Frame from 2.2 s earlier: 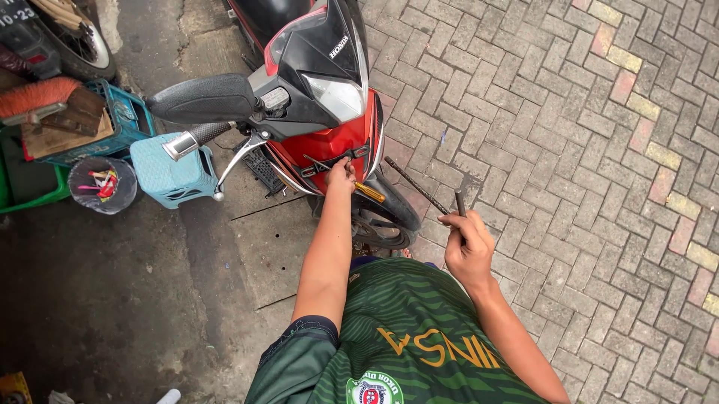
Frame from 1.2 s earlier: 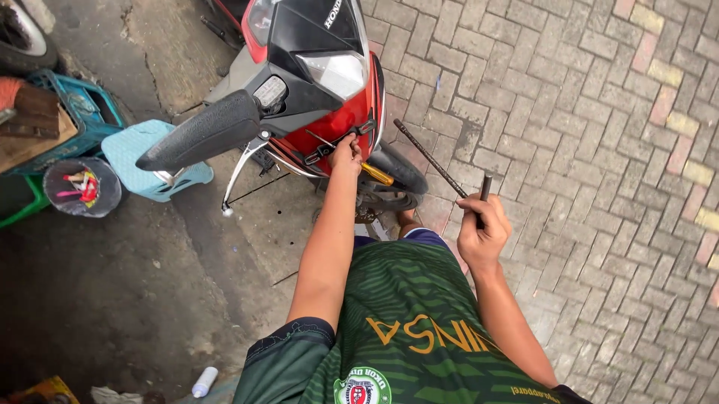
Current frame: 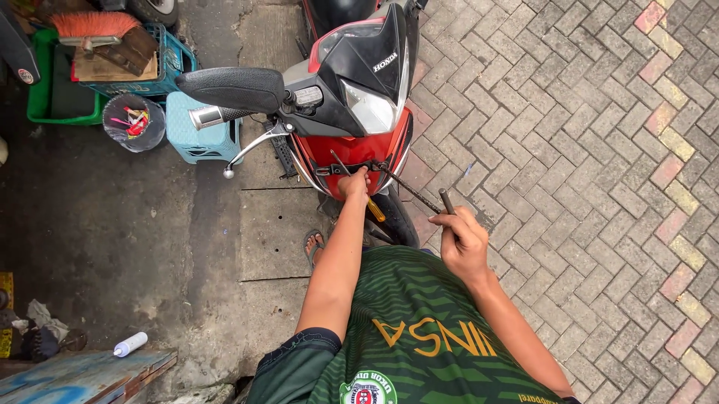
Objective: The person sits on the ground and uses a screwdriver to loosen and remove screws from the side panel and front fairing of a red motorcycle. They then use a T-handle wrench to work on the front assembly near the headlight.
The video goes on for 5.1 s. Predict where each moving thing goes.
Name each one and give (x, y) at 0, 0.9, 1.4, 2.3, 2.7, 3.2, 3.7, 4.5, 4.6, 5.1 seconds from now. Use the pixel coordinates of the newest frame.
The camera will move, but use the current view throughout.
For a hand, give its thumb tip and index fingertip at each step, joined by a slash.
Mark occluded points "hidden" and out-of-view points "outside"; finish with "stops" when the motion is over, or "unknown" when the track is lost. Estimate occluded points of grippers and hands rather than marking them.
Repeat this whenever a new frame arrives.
dark T-handle wrench: (416, 194) (400, 192) (397, 191) (424, 187) stops
right hand: (449, 216)/(429, 221) (426, 215)/(408, 223) (417, 213)/(400, 224) (454, 217)/(433, 227) stops

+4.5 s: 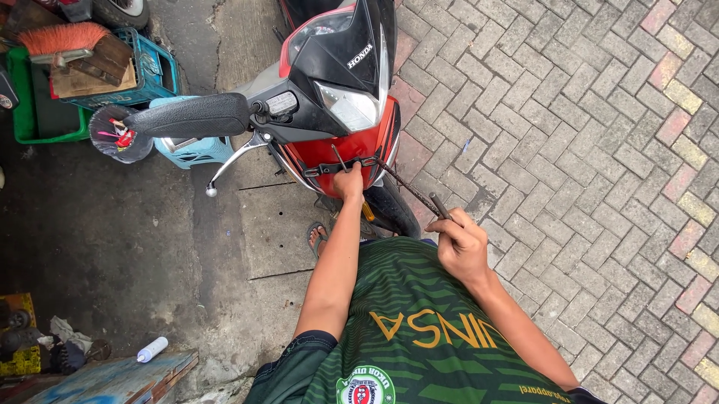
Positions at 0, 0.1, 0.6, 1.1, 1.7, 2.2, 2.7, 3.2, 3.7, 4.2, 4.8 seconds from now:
dark T-handle wrench: (412, 191) (412, 191) (411, 191) (412, 192) (410, 193) (423, 186) (417, 191) (416, 193) (415, 194) (409, 197) (394, 179)
right hand: (446, 222)/(427, 234) (445, 222)/(427, 234) (445, 222)/(426, 234) (445, 221)/(426, 233) (442, 223)/(423, 235) (452, 217)/(431, 226) (449, 221)/(428, 230) (449, 224)/(427, 231) (448, 223)/(427, 232) (428, 220)/(412, 215) (401, 193)/(396, 191)

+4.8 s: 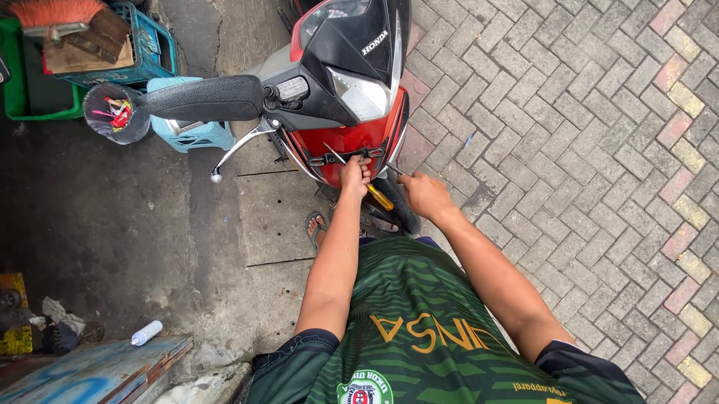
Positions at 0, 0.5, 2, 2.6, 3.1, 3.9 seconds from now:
dark T-handle wrench: (400, 173) (404, 182) (407, 176) (403, 184) (402, 185) (414, 184)
yellow-handled screwdriver: (363, 181) (364, 178) (363, 200) (376, 205) (374, 203) (376, 214)
black slotted plate bracket: (345, 157) (346, 154) (373, 186) (375, 177) (374, 178) (387, 174)
left hand: (360, 155)/(370, 160) (359, 153)/(371, 157) (366, 179)/(370, 187) (390, 182)/(389, 197) (365, 176)/(392, 179) (376, 193)/(388, 189)
right hand: (407, 187)/(402, 185) (411, 197)/(403, 194) (395, 203)/(400, 185) (392, 208)/(399, 195) (391, 210)/(398, 197) (401, 208)/(409, 198)

